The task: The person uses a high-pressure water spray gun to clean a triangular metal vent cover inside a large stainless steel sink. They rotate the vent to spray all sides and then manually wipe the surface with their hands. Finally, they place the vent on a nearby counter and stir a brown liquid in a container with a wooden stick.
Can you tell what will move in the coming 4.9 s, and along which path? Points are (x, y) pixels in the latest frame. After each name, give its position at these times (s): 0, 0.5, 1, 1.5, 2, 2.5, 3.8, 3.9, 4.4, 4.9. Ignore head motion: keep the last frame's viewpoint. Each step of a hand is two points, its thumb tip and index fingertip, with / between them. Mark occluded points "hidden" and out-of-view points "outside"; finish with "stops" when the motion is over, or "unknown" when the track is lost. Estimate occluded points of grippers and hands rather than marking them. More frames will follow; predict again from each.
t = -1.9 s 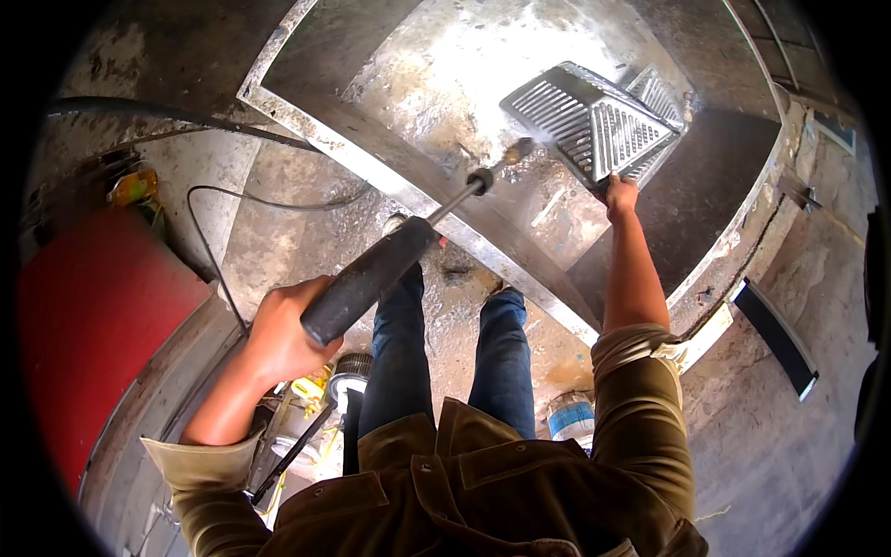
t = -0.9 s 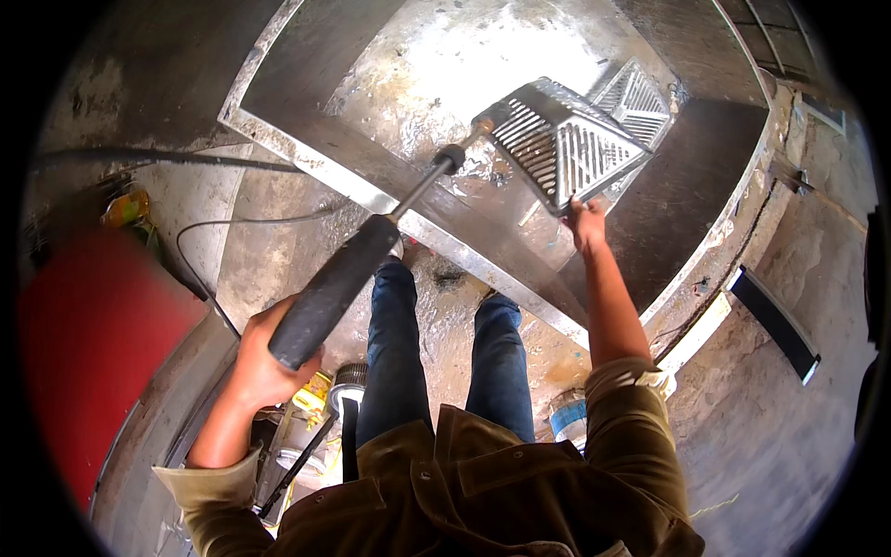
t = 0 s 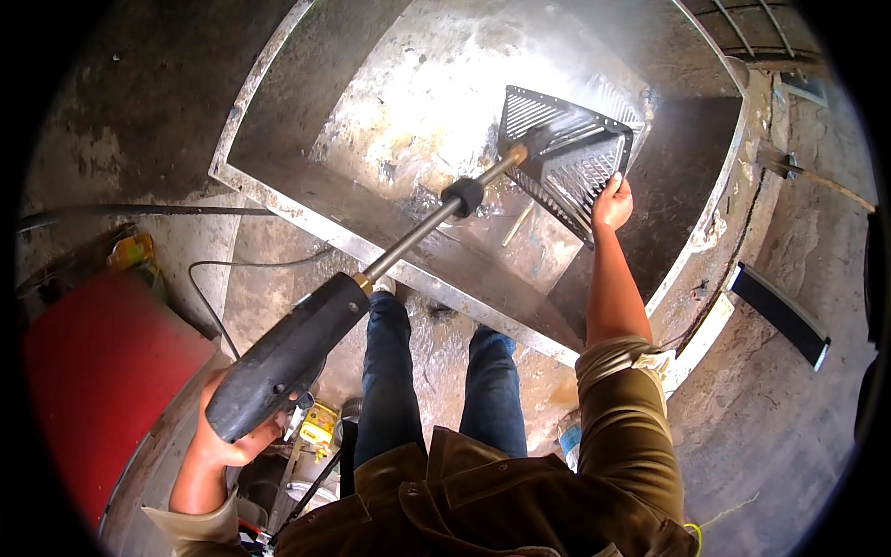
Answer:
black pressure washer spray gun: (317, 329) (312, 358) (306, 332) (313, 337) (305, 347) (328, 352) (352, 335) (353, 334) (337, 322) (315, 336)
slotted metal vent cover: (567, 156) (557, 166) (555, 177) (548, 172) (543, 201) (538, 175) stops
left hand: (274, 418)/(280, 387) (269, 430)/(267, 406) (272, 414)/(274, 387) (277, 420)/(279, 392) (274, 424)/(276, 396) (285, 427)/(285, 401) (293, 412)/(294, 392) (292, 408)/(294, 388) (284, 396)/(285, 372) (274, 410)/(270, 389)
right hand: (616, 173)/(610, 182) (611, 179)/(607, 191) (603, 208)/(605, 198) (586, 163)/(586, 166) (588, 208)/(591, 204) (589, 187)/(593, 183) (578, 181)/(583, 173) (575, 179)/(579, 171) (578, 176)/(582, 170) (583, 186)/(586, 181)

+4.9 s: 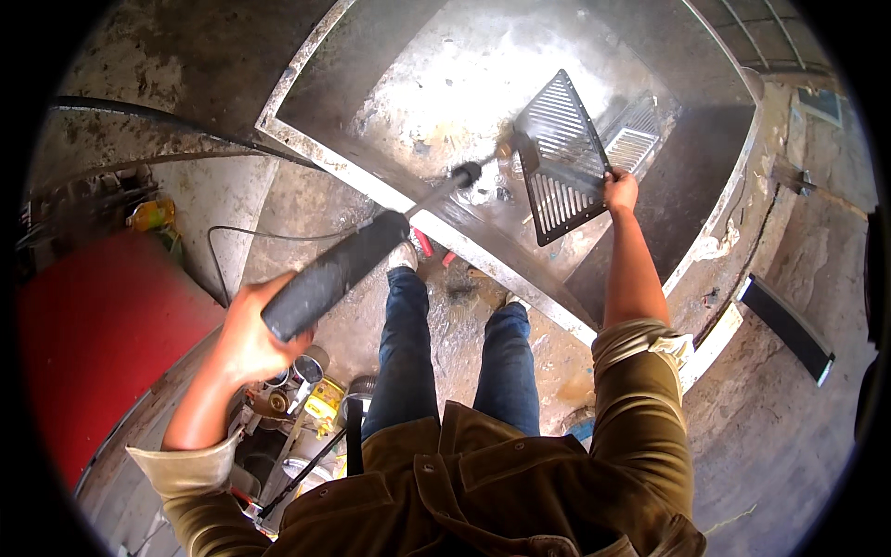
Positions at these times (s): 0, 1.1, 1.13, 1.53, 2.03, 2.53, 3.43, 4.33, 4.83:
black pressure washer spray gun: (361, 255) (367, 234) (372, 231) (403, 206) (420, 191) (401, 243) (326, 545) (336, 536) (372, 556)
slotted metal vent cover: (561, 159) (571, 190) (579, 193) (576, 199) (579, 201) (590, 194) (746, 193) (550, 333) (560, 330)
left hand: (305, 327)/(306, 304) (316, 298)/(318, 271) (318, 296)/(321, 268) (346, 270)/(355, 239) (362, 251)/(371, 225) (354, 315)/(356, 286) outside outside outside
right hand: (606, 174)/(609, 170) (619, 232)/(622, 227) (621, 234)/(623, 229) (619, 247)/(620, 242) (622, 246)/(622, 242) (625, 232)/(620, 230) (739, 233)/(744, 219) (547, 372)/(547, 371) (562, 363)/(560, 362)

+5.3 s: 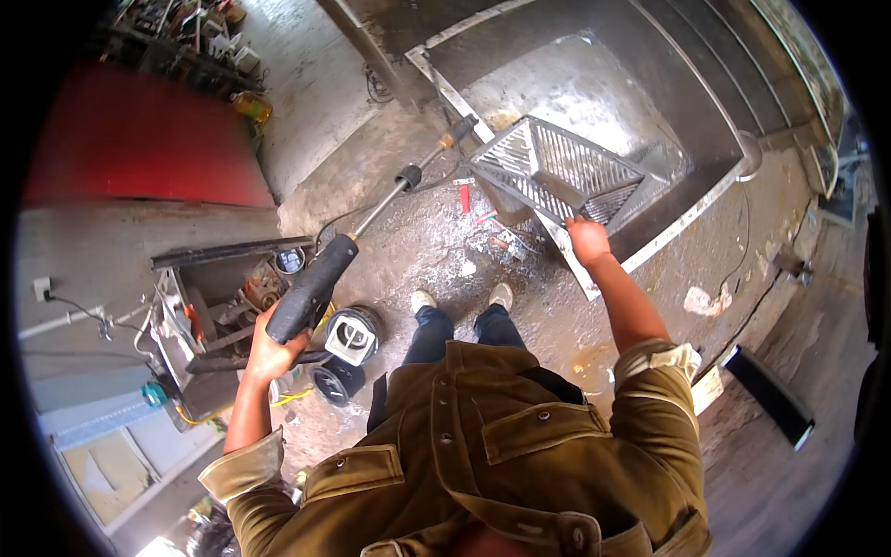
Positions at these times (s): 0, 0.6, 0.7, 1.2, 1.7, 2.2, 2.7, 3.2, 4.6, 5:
black pressure washer spray gun: (327, 269) (284, 313) (277, 319) (251, 335) (243, 313) (339, 251) (484, 161) (481, 134) (474, 130) (477, 123)
slotted metal vent cover: (558, 174) (219, 256) (164, 294) (148, 353) (144, 358) hidden hidden hidden hidden hidden
slotted metal vent cover: (636, 178) (636, 178) (636, 178) (636, 178) (636, 178) (636, 178) (636, 178) (636, 178) (604, 148) (593, 160)
left hand: (309, 338)/(306, 310) (297, 347)/(294, 338) (291, 352)/(289, 344) (265, 362)/(264, 353) (255, 346)/(252, 333) (318, 303)/(318, 279) (441, 186)/(449, 167) (455, 142)/(463, 128) (444, 134)/(445, 125) (445, 124)/(449, 116)
right hand: (577, 231)/(575, 229) (297, 252)/(286, 247) (201, 277)/(193, 273) (163, 340)/(162, 340) (188, 298)/(173, 295) (556, 273)/(563, 254) (620, 243)/(624, 240) (595, 213)/(609, 211) (627, 159)/(629, 151) (618, 174)/(623, 164)

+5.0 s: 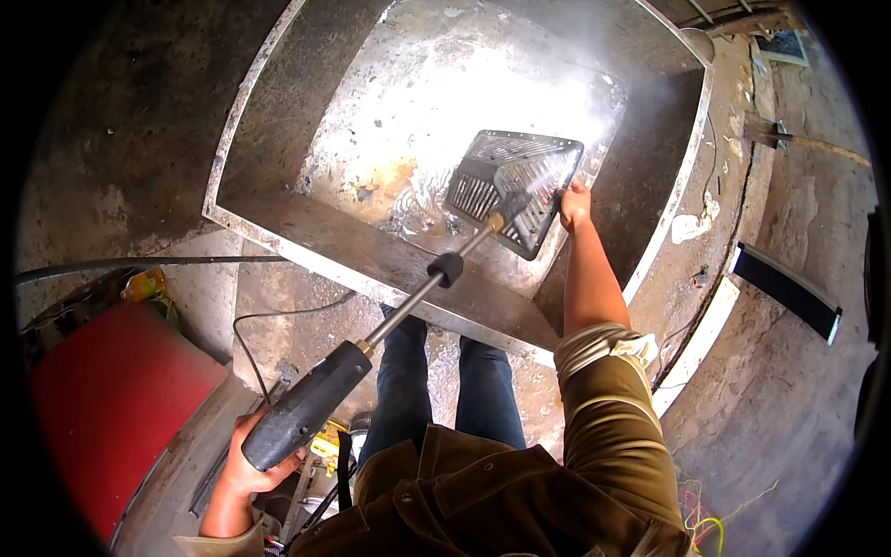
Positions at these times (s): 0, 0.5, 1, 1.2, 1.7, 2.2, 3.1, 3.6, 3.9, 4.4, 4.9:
black pressure washer spray gun: (329, 384) (325, 370) (305, 285) (311, 285) (353, 249) (325, 290) (335, 319) (319, 306) (322, 302) (340, 298) (341, 281)
slotted metal vent cover: (512, 187) (517, 192) (517, 195) (520, 191) (518, 158) (520, 121) (523, 125) stops
left hand: (301, 452)/(293, 429) (284, 433)/(287, 407) (268, 367)/(272, 335) (276, 370)/(280, 336) (323, 323)/(329, 285) (299, 367)/(297, 333) (296, 402)/(301, 368) (301, 380)/(299, 354) (305, 370)/(301, 346) (314, 359)/(310, 338) (315, 337)/(312, 320)
right hand: (555, 191)/(555, 171) (561, 203)/(563, 184) (566, 207)/(575, 186) (560, 202)/(570, 185) (558, 193)/(566, 173) (549, 153)/(551, 138) (558, 159)/(565, 145) (559, 165)/(565, 148) (564, 169)/(571, 155) stops

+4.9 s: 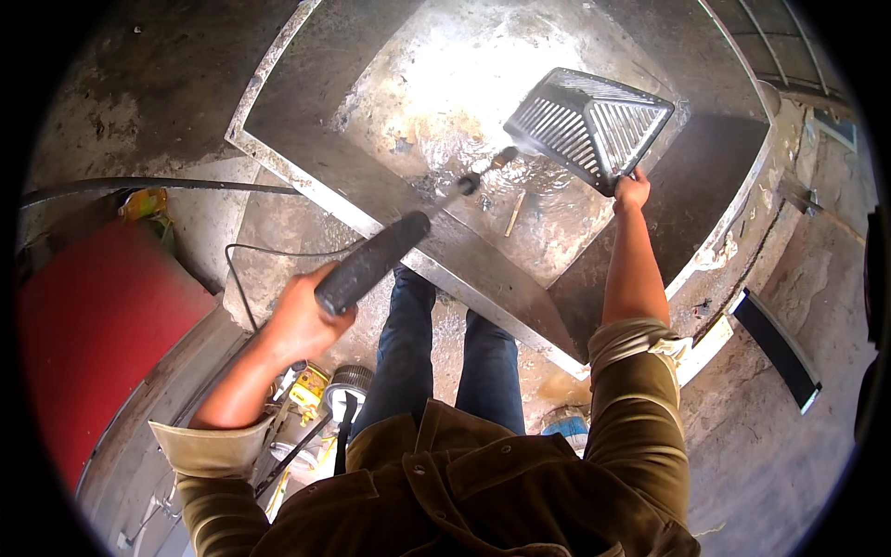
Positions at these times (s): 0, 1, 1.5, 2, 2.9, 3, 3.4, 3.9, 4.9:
black pressure washer spray gun: (390, 248) (393, 225) (403, 218) (398, 213) (356, 253) (356, 262) (362, 245) (391, 277) (351, 267)
slotted metal vent cover: (590, 125) (591, 127) (591, 127) (589, 126) (572, 120) (576, 123) (573, 146) (572, 148) (580, 153)
left hand: (348, 308)/(347, 287) (354, 280)/(356, 258) (366, 271)/(369, 248) (367, 268)/(368, 246) (313, 330)/(314, 295) (306, 335)/(307, 302) (309, 328)/(311, 294) (326, 351)/(327, 320) (298, 354)/(306, 318)
right hand: (618, 174)/(631, 165) (622, 176)/(631, 165) (616, 171)/(631, 164) (624, 172)/(631, 160) (609, 172)/(616, 161) (608, 180)/(612, 167) (601, 208)/(609, 197) (602, 209)/(614, 197) (638, 160)/(632, 168)

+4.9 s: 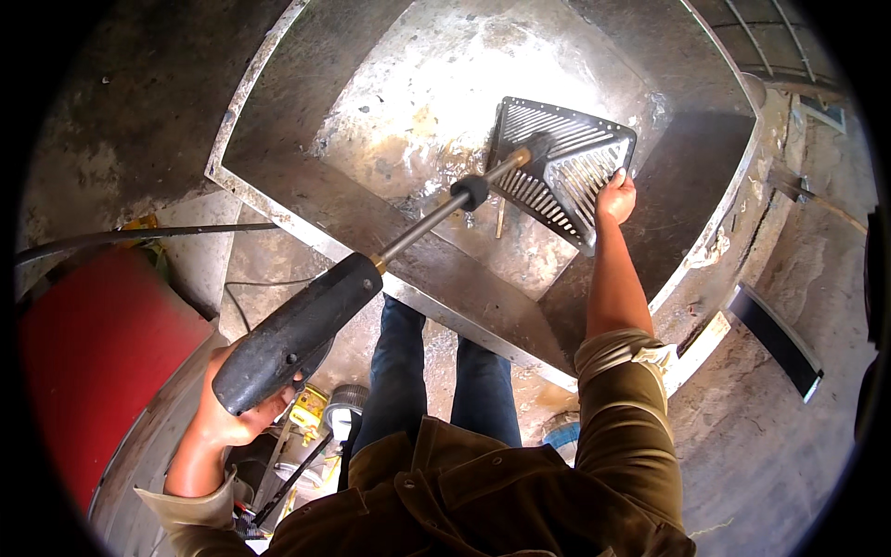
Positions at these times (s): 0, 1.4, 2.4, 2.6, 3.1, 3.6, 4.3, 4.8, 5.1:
black pressure washer spray gun: (327, 309) (356, 292) (347, 263) (346, 263) (365, 286) (402, 244) (431, 214) (405, 264) (404, 243)
slotted metal vent cover: (561, 167) (575, 188) (579, 207) (580, 208) (576, 221) stops
left hand: (284, 393)/(289, 361) (308, 375)/(312, 339) (304, 328)/(304, 300) (307, 331)/(307, 302) (319, 346)/(319, 322) (364, 302)/(363, 278) (405, 263)/(409, 240) (372, 317)/(375, 291) (376, 296)/(379, 272)
right hand: (621, 170)/(616, 178) (632, 210)/(626, 217) (634, 224)/(630, 233) (635, 227)/(632, 238) (620, 248)/(622, 257) (615, 253)/(621, 259) (613, 260)/(617, 264) stops

